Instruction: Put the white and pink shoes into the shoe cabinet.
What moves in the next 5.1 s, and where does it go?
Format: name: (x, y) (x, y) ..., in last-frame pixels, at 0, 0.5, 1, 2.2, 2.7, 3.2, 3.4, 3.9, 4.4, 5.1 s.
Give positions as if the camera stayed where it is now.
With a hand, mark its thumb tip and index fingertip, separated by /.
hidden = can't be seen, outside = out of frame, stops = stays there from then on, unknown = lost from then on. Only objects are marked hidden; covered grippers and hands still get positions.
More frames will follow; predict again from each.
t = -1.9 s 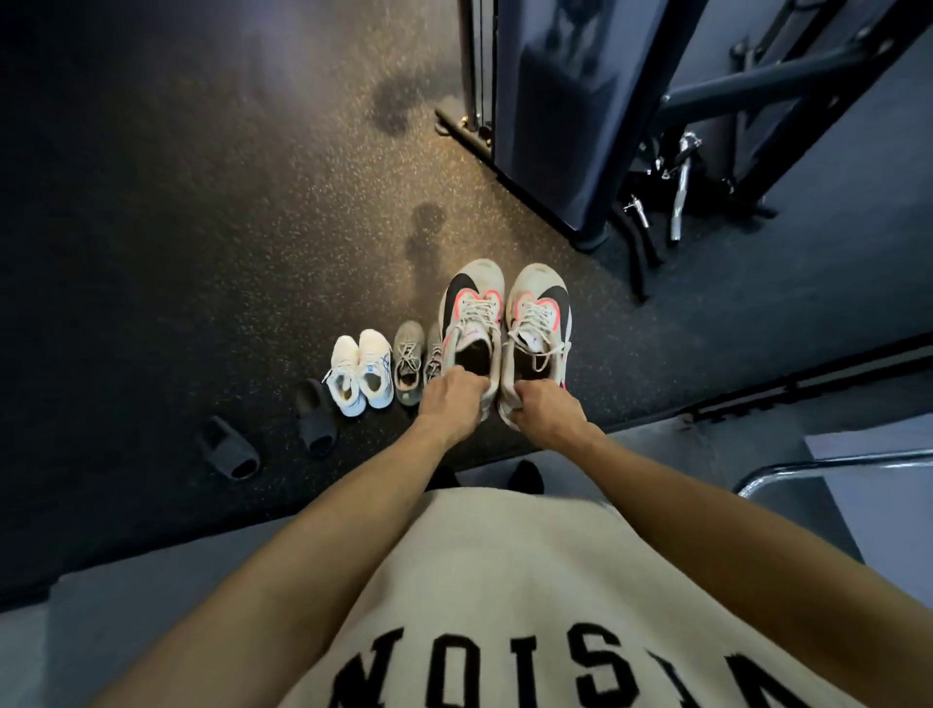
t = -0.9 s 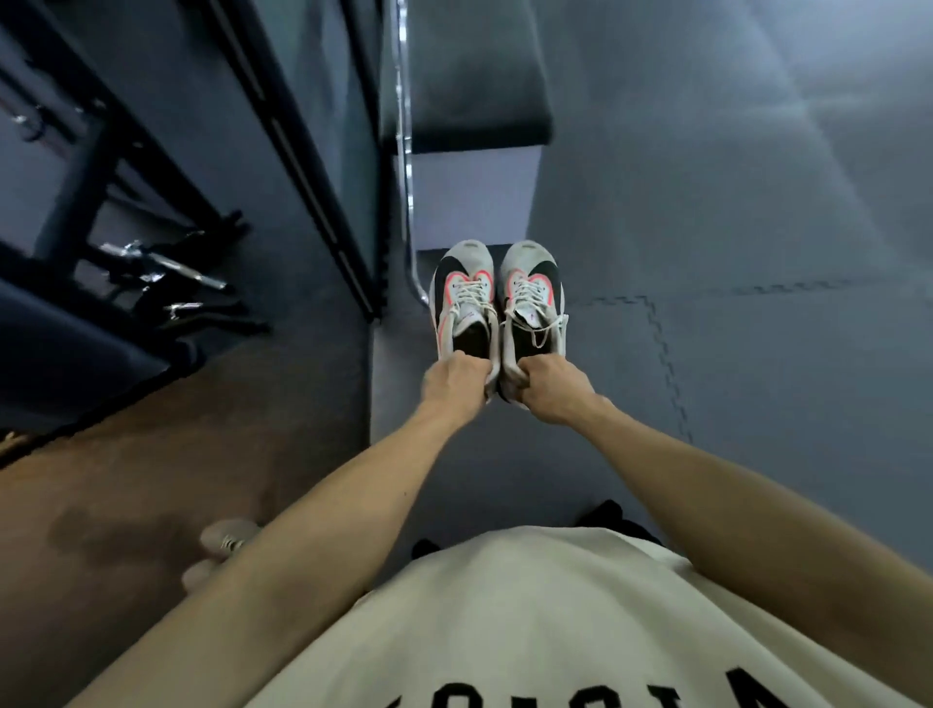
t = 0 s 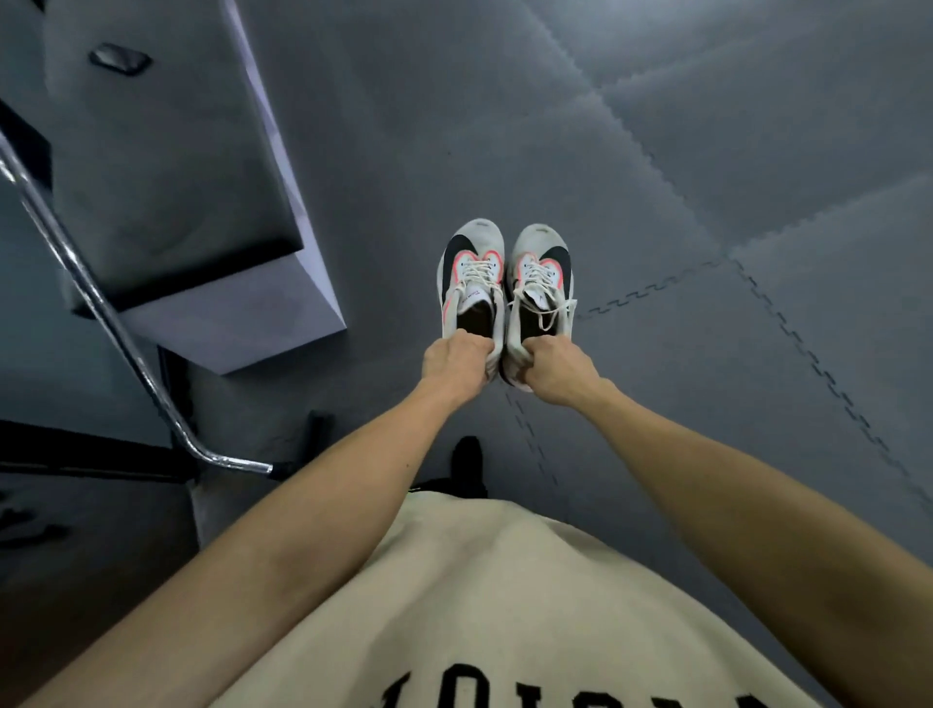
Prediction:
white and pink sneaker: (472, 292) (536, 72) outside outside outside (337, 28) (332, 89) (297, 191) (268, 236) (285, 187)
white and pink sneaker: (538, 298) (590, 67) outside outside outside (330, 7) (325, 72) (291, 175) (264, 218) (279, 183)
left hand: (475, 370)/(479, 367) (522, 189)/(524, 190) (582, 51)/(582, 51) outside outside (372, 91)/(369, 93) (363, 138)/(361, 139) (320, 217)/(314, 219) (284, 247)/(272, 249) (352, 208)/(326, 216)
right hand: (526, 370)/(535, 374) (564, 184)/(572, 178) (618, 37)/(625, 36) outside outside (362, 68)/(363, 67) (353, 118)/(354, 123) (313, 201)/(309, 206) (279, 237)/(275, 239) (343, 193)/(316, 197)

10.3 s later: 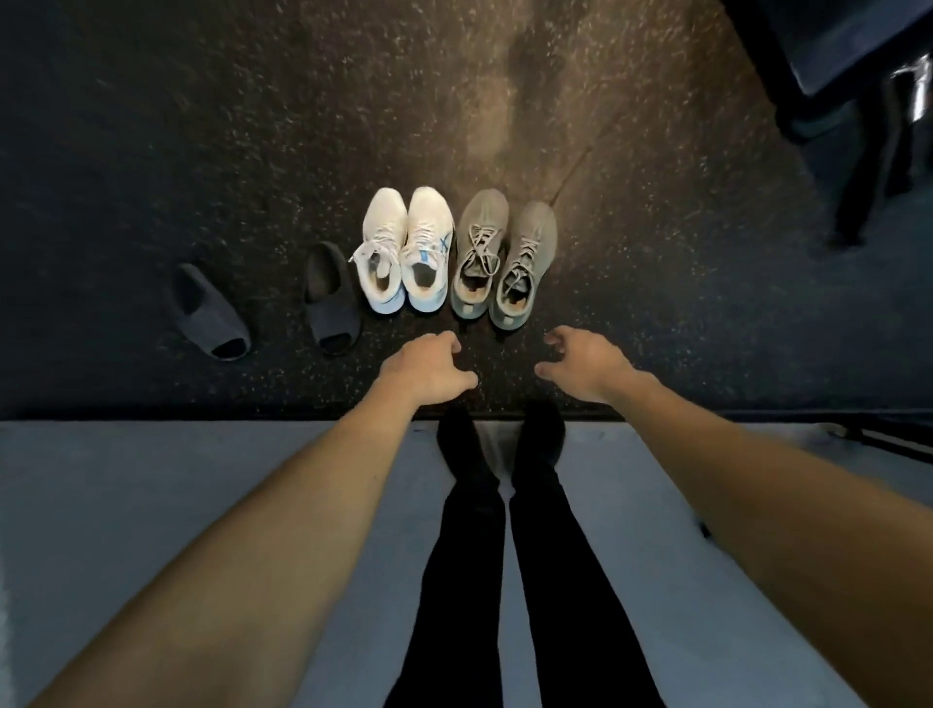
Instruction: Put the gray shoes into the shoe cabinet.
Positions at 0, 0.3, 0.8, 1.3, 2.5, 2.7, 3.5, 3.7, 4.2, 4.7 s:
gray sneaker: (478, 254) (478, 254) (479, 257) (497, 290) (486, 408) (541, 440) outside outside outside outside
gray sneaker: (525, 264) (525, 264) (525, 266) (561, 304) (697, 389) (742, 442) outside outside outside outside
left hand: (476, 374)/(458, 345) (478, 320)/(475, 285) (470, 307)/(477, 302) (493, 339)/(505, 330) (508, 690)/(532, 639) outside/(569, 669) outside outside outside outside
right hand: (531, 361)/(546, 336) (503, 322)/(516, 301) (510, 316)/(508, 314) (538, 363)/(538, 358) (701, 688)/(693, 647) outside/(716, 694) outside outside outside outside

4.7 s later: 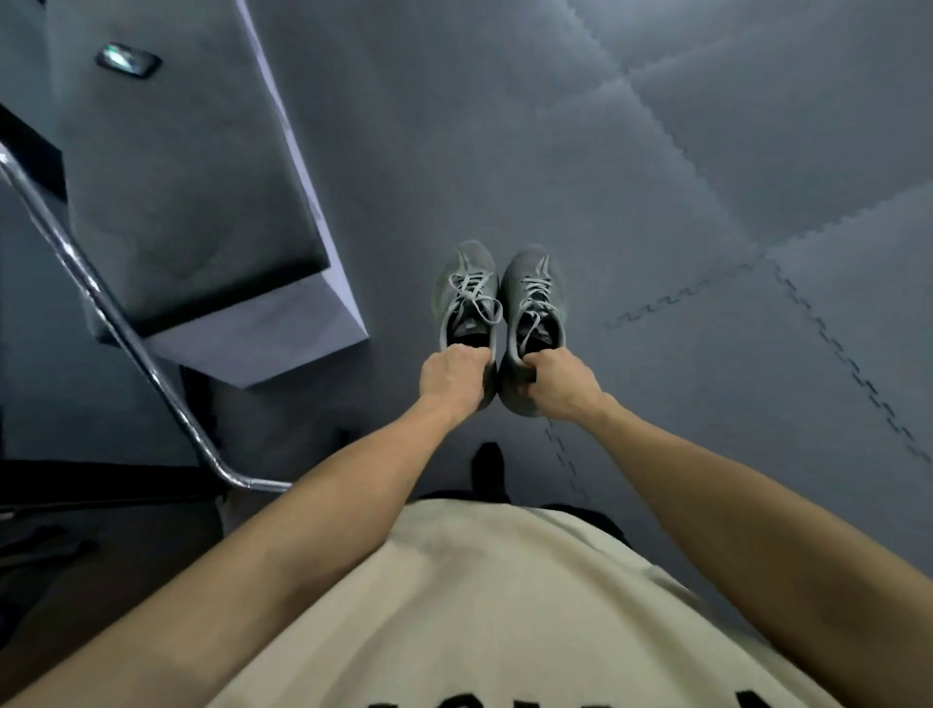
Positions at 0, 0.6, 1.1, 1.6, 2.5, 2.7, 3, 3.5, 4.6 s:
gray sneaker: (468, 312) (467, 75) outside outside outside outside outside outside (253, 57)
gray sneaker: (534, 317) (520, 80) outside outside outside outside outside outside (246, 39)
left hand: (470, 369)/(478, 365) (467, 142)/(475, 140) outside outside outside outside outside outside (273, 66)/(271, 68)
right hand: (532, 382)/(530, 382) (525, 141)/(518, 145) outside outside outside outside outside outside (272, 48)/(267, 55)

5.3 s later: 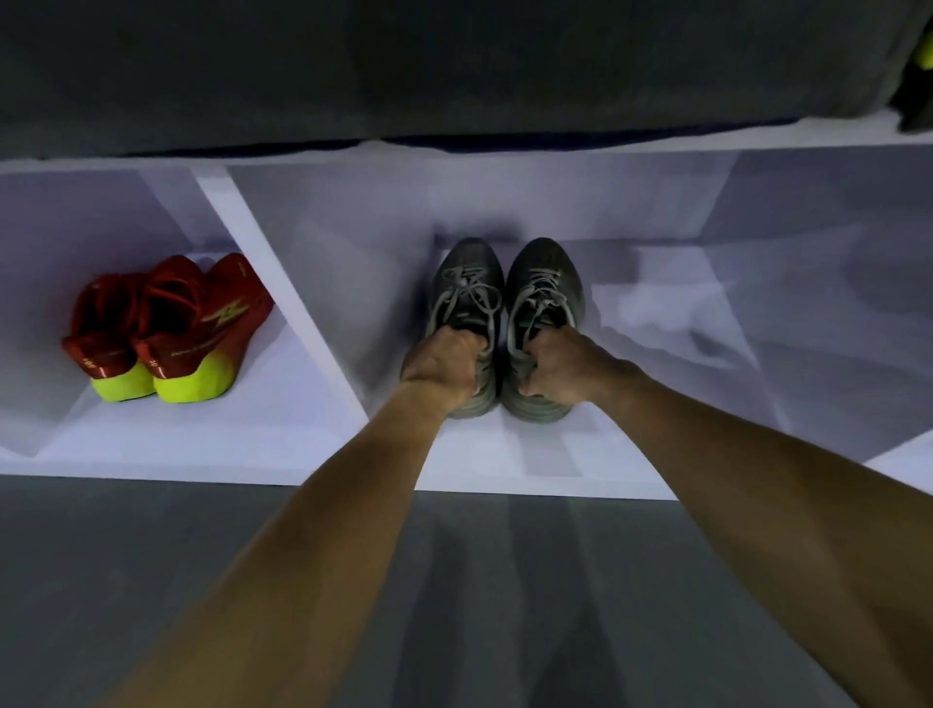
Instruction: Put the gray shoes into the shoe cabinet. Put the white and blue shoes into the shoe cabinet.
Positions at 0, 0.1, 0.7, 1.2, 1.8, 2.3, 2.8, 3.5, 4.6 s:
gray sneaker: (465, 321) (464, 321) (451, 348) (451, 348) (451, 348) (451, 348) (451, 348) hidden hidden
gray sneaker: (542, 323) (544, 322) (547, 354) (547, 354) (547, 354) (547, 354) (547, 354) hidden hidden
left hand: (475, 370)/(478, 360) (475, 375)/(478, 360) (470, 615)/(467, 461) unknown
right hand: (523, 389)/(528, 376) (522, 391)/(527, 376) (609, 589)/(611, 478) unknown

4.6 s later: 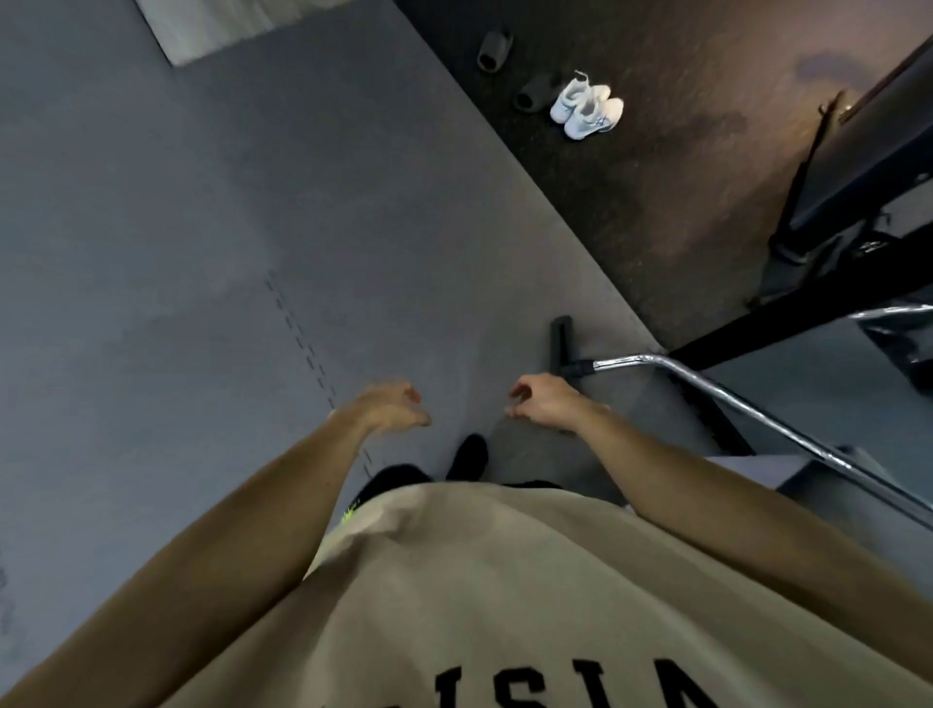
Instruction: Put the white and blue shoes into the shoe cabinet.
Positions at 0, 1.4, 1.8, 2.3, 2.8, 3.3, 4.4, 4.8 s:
white and blue sneaker: (574, 98) (574, 98) (574, 98) (574, 98) (583, 95) (574, 101) outside outside
white and blue sneaker: (593, 117) (593, 117) (593, 117) (593, 117) (598, 115) (590, 120) outside outside
left hand: (433, 411)/(419, 391) outside outside (581, 3)/(583, 9) (561, 99)/(567, 98) (556, 105)/(559, 104) outside outside
right hand: (505, 407)/(513, 391) outside outside (597, 19)/(606, 33) (570, 105)/(580, 109) (569, 114)/(573, 109) outside outside

